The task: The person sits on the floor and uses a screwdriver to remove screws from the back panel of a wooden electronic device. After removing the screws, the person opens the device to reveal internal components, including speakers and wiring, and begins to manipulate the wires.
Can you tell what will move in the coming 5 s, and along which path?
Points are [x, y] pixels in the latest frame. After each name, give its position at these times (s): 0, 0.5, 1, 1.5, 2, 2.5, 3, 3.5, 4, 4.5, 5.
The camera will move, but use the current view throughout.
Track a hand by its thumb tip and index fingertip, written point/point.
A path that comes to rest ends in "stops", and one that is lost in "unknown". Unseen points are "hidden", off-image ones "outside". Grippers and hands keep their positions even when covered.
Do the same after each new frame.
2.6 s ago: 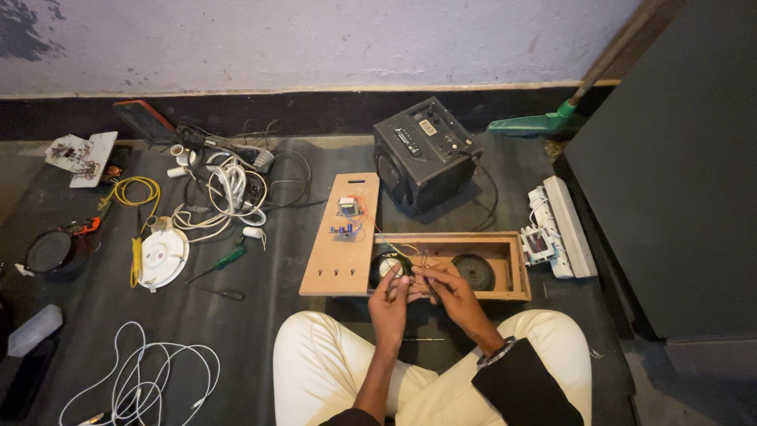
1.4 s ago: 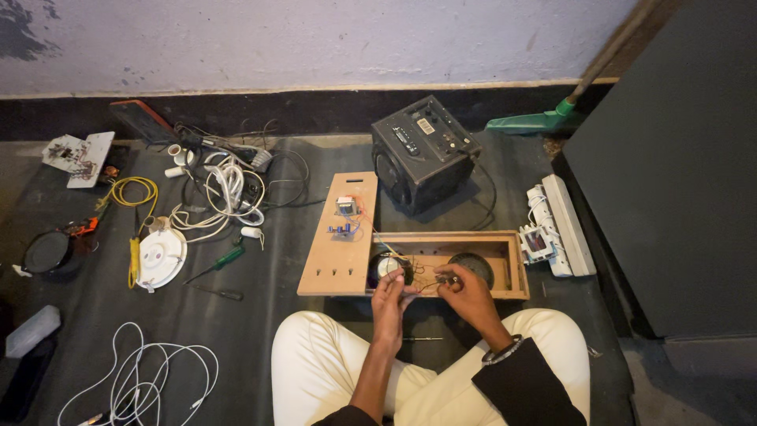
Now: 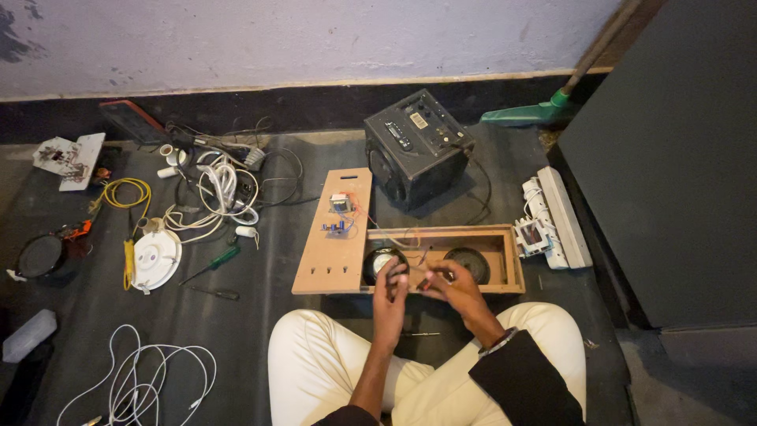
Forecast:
wooden speaker cabinet: [426, 260] [426, 260] [426, 260] [426, 262] [420, 263] [394, 257] [392, 261] [392, 279] [393, 286] stops
wooden back panel with electronics: [337, 231] [337, 231] [337, 231] [337, 232] [332, 232] [313, 221] [314, 218] [310, 227] stops
small dark component with thin wires: [426, 269] [415, 257] [415, 257] [415, 257] [415, 257] [415, 257] [415, 257] [415, 257] [410, 279] [406, 279] [406, 274]
left hand: [405, 277]/[398, 259] [404, 287]/[394, 263] [404, 289]/[401, 282] [405, 290]/[405, 285] [406, 295]/[401, 281] [373, 284]/[368, 275] [370, 290]/[364, 278] [395, 283]/[393, 280] [404, 294]/[406, 287] [400, 305]/[404, 294] [406, 304]/[405, 293]
right hand: [430, 276]/[429, 269] [426, 294]/[433, 243] [421, 300]/[416, 276] [433, 298]/[452, 260] [429, 296]/[432, 273] [425, 300]/[425, 275] [433, 306]/[431, 293] [427, 333]/[431, 327] [437, 300]/[434, 297] [448, 294]/[442, 277] [437, 321]/[434, 295]

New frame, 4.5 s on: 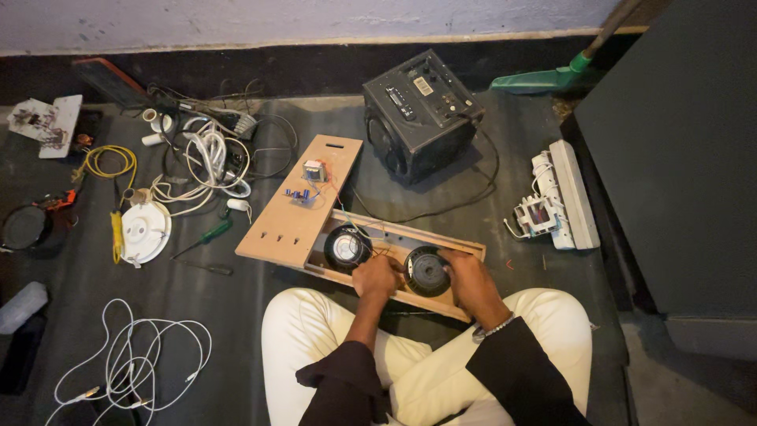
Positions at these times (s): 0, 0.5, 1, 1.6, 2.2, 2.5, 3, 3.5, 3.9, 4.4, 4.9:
small dark component with thin wires: [393, 262] [391, 257] [389, 268] [389, 287] [389, 283] [388, 258] [393, 247] [382, 256] [393, 255] [391, 256] [379, 261]
left hand: [396, 277]/[401, 267] [403, 277]/[402, 266] [400, 271]/[393, 268] [395, 255]/[387, 250] [393, 257]/[379, 267] [383, 248]/[362, 232] [386, 253]/[390, 238] [392, 263]/[395, 250] [394, 260]/[397, 252] [396, 250]/[387, 246] [410, 266]/[408, 250]
right hand: [446, 268]/[440, 251] [434, 295]/[432, 269] [438, 276]/[432, 269] [430, 278]/[432, 271] [428, 276]/[428, 270] [428, 276]/[428, 270] [426, 275]/[426, 267] [427, 273]/[432, 268] [423, 269]/[425, 252] [420, 280]/[418, 267] [414, 258]/[408, 238]

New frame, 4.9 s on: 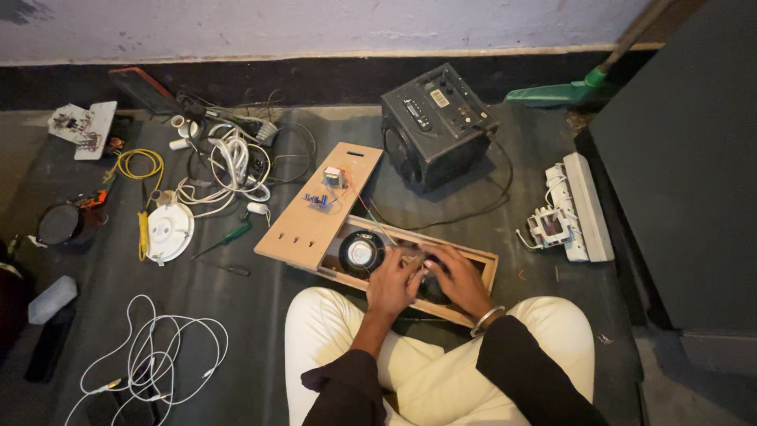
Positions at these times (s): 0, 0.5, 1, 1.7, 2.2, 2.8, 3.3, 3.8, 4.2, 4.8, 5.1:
small dark component with thin wires: [414, 257] [413, 258] [414, 260] [409, 272] [412, 267] [428, 260] [413, 263] [423, 258] [416, 256] [404, 270] [404, 256]
left hand: [425, 273]/[422, 258] [418, 276]/[423, 261] [418, 271]/[407, 253] [394, 247]/[390, 252] [405, 256]/[386, 249] [422, 267]/[398, 241] [416, 272]/[410, 253] [424, 269]/[380, 228] [410, 262]/[408, 240] [360, 250]/[360, 227] [354, 252]/[349, 227]
right hand: [429, 265]/[424, 245] [427, 265]/[423, 254] [427, 264]/[427, 256] [422, 283]/[422, 272] [433, 269]/[431, 263] [437, 252]/[434, 247] [427, 282]/[421, 274] [438, 256]/[435, 249] [426, 263]/[421, 246] [434, 269]/[435, 257] [429, 278]/[427, 261]

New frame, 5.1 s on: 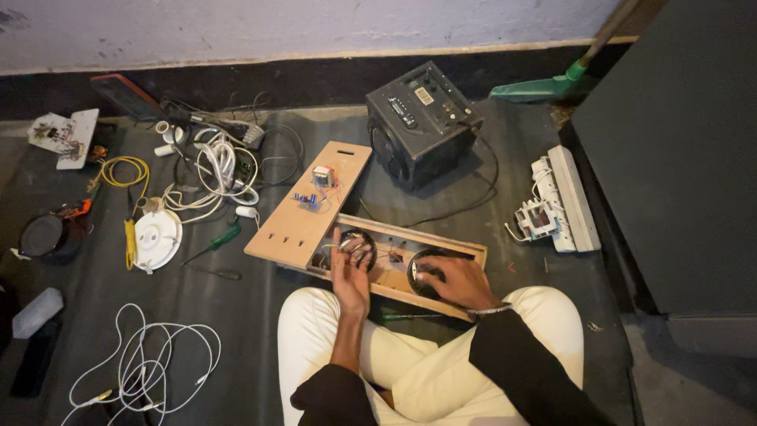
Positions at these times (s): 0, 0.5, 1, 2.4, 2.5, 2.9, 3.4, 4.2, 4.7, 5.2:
small dark component with thin wires: [394, 257] [398, 264] [404, 275] [431, 241] [430, 243] [436, 248] [441, 243] [433, 253] [429, 255] [435, 249]
left hand: [343, 255]/[338, 230] [348, 265]/[343, 241] [346, 267]/[344, 250] [369, 264]/[362, 252] [377, 263]/[370, 255] [391, 267]/[366, 254] [384, 271]/[378, 260] [406, 275]/[395, 293] [399, 265]/[386, 276] [399, 274]/[391, 262]
right hand: [419, 278]/[417, 261] [424, 275]/[420, 247] [418, 278]/[413, 256] [431, 251]/[444, 229] [426, 255]/[441, 227] [430, 254]/[432, 237] [440, 248]/[443, 232] [427, 260]/[429, 243] [421, 262]/[421, 243] [429, 257]/[428, 238]

